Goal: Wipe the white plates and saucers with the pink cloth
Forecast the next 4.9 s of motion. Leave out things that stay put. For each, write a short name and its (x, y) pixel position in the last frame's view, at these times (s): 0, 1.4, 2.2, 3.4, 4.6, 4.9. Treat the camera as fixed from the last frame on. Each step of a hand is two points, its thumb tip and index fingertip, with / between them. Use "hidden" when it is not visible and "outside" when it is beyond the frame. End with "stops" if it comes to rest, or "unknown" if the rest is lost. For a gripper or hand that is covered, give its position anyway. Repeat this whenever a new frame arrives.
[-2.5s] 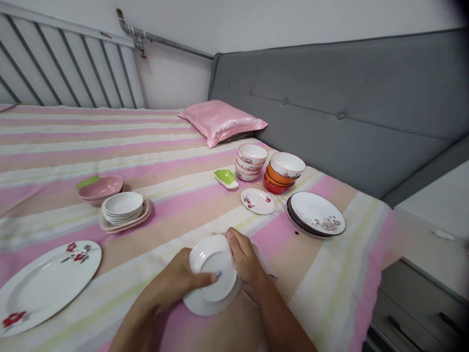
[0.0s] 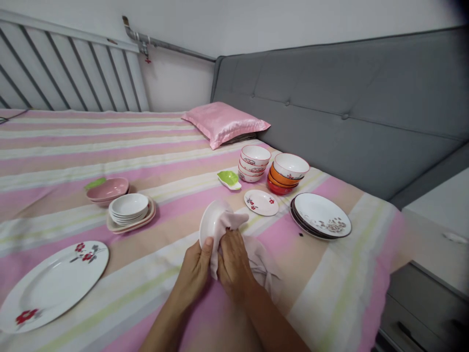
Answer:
white plate with red flowers: (215, 227) (209, 224) (225, 232) (199, 221) (208, 232) (220, 237)
left hand: (215, 238)/(216, 257) (208, 236)/(216, 246) (222, 246)/(227, 260) (192, 232)/(203, 247) (195, 235)/(200, 256) (214, 246)/(207, 271)
right hand: (218, 250)/(212, 233) (213, 256)/(203, 235) (228, 244)/(242, 220) (205, 261)/(194, 239) (236, 240)/(232, 217) (240, 238)/(237, 215)

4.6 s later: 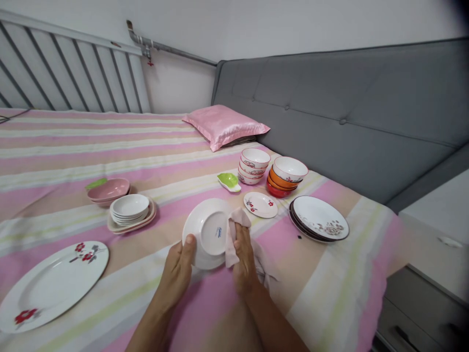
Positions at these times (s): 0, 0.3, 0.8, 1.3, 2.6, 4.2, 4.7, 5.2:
white plate with red flowers: (210, 233) (221, 238) (216, 245) (223, 241) (190, 220) (210, 226) (216, 238) (202, 233)
pink cloth: (249, 249) (250, 250) (245, 244) (249, 248) (245, 256) (242, 257) (247, 255) (248, 260)
left hand: (197, 235)/(201, 257) (215, 246)/(208, 271) (220, 249)/(214, 269) (226, 252)/(220, 273) (188, 240)/(192, 261) (199, 240)/(209, 220) (210, 246)/(228, 242) unknown
right hand: (236, 242)/(233, 218) (240, 239)/(237, 216) (229, 257)/(218, 229) (240, 243)/(236, 218) (205, 264)/(203, 232) (201, 282)/(196, 240) (227, 255)/(231, 225) (227, 246)/(229, 221)

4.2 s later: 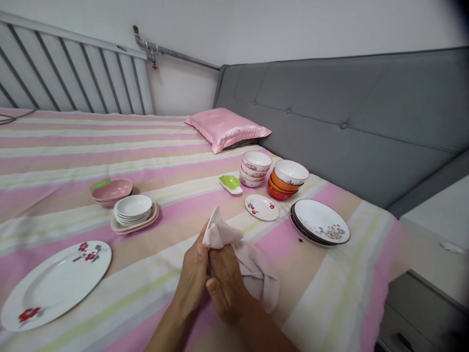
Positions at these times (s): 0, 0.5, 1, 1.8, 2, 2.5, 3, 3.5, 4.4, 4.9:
white plate with red flowers: (213, 227) (219, 239) (205, 234) (185, 226) (217, 236) (225, 234) (208, 232) (176, 224) (226, 234) (240, 240)
pink cloth: (245, 257) (250, 256) (251, 261) (220, 264) (228, 272) (228, 272) (228, 272) (240, 264) (240, 247) (246, 254)
left hand: (203, 240)/(212, 221) (213, 246)/(231, 243) unknown
right hand: (204, 282)/(199, 240) (230, 256)/(233, 227) (229, 247)/(232, 222) (232, 246)/(220, 261) (253, 234)/(233, 235) (248, 230)/(239, 226) (244, 231)/(229, 224) (207, 260)/(204, 235) (243, 239)/(239, 223) (256, 234)/(253, 225)

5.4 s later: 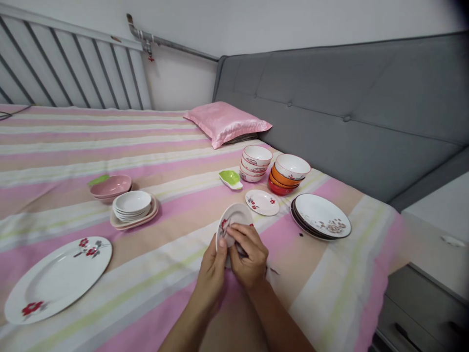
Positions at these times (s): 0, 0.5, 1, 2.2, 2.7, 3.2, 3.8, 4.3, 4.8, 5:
white plate with red flowers: (234, 231) (208, 221) (232, 244) (217, 229) (208, 224) (228, 212) (266, 199) (264, 201) stops
pink cloth: (236, 250) (257, 263) (249, 249) (243, 244) (240, 259) (249, 257) stops
left hand: (224, 238)/(232, 226) (191, 229)/(202, 217) (222, 235)/(232, 229) (203, 230)/(213, 224) (183, 228)/(196, 217) (204, 226)/(216, 217) (204, 226)/(218, 230) (202, 225)/(215, 229) (179, 221)/(183, 221) (156, 229)/(146, 220)
right hand: (234, 240)/(226, 229) (232, 240)/(218, 232) (256, 229)/(251, 215) (246, 229)/(241, 214) (239, 233)/(235, 246) (249, 219)/(246, 233) (275, 209)/(262, 211) unknown

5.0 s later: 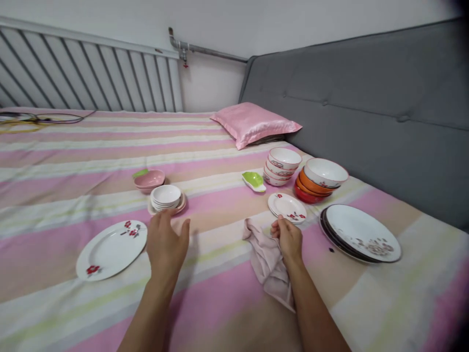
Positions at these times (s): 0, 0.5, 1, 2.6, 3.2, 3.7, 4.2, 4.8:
white plate with red flowers: (113, 249) (112, 248) (164, 183) (222, 233) (214, 229) (230, 225) (230, 244) (209, 224)
pink cloth: (268, 262) (268, 262) (269, 262) hidden (243, 254) (255, 258) (259, 258) (255, 259)
left hand: (186, 219)/(177, 210) (146, 235)/(136, 229) (181, 211)/(170, 187) (214, 230)/(215, 224) (211, 226)/(211, 220) (224, 224)/(223, 216) (231, 231)/(235, 230) (198, 224)/(199, 221)
right hand: (281, 215)/(274, 226) (276, 216)/(270, 220) (256, 228)/(253, 219) unknown

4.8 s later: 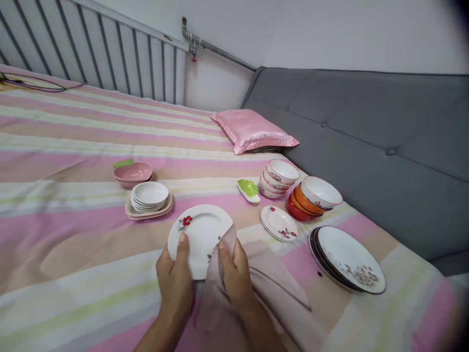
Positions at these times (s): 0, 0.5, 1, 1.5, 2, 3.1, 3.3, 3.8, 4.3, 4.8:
white plate with red flowers: (202, 242) (240, 247) (226, 254) (228, 253) (221, 244) (223, 253) (220, 250) (211, 243) (210, 240) (227, 261)
pink cloth: (248, 286) (264, 293) (260, 285) (261, 288) (260, 288) (258, 289) (257, 286) (264, 285) (266, 286) (272, 290)
left hand: (186, 236)/(187, 231) (228, 247)/(235, 249) (222, 245)/(223, 244) (224, 246)/(223, 257) (216, 240)/(214, 243) (218, 244)/(218, 253) (215, 244)/(215, 252) (205, 238)/(205, 236) (204, 239)/(204, 235) (226, 249)/(229, 248)
right hand: (222, 242)/(219, 234) (259, 231)/(251, 224) (259, 233)/(260, 218) (254, 232)/(252, 226) (248, 238)/(251, 230) (244, 238)/(245, 232) (242, 237)/(240, 234) (236, 240)/(233, 244) (233, 242)/(225, 236) (246, 239)/(239, 235)

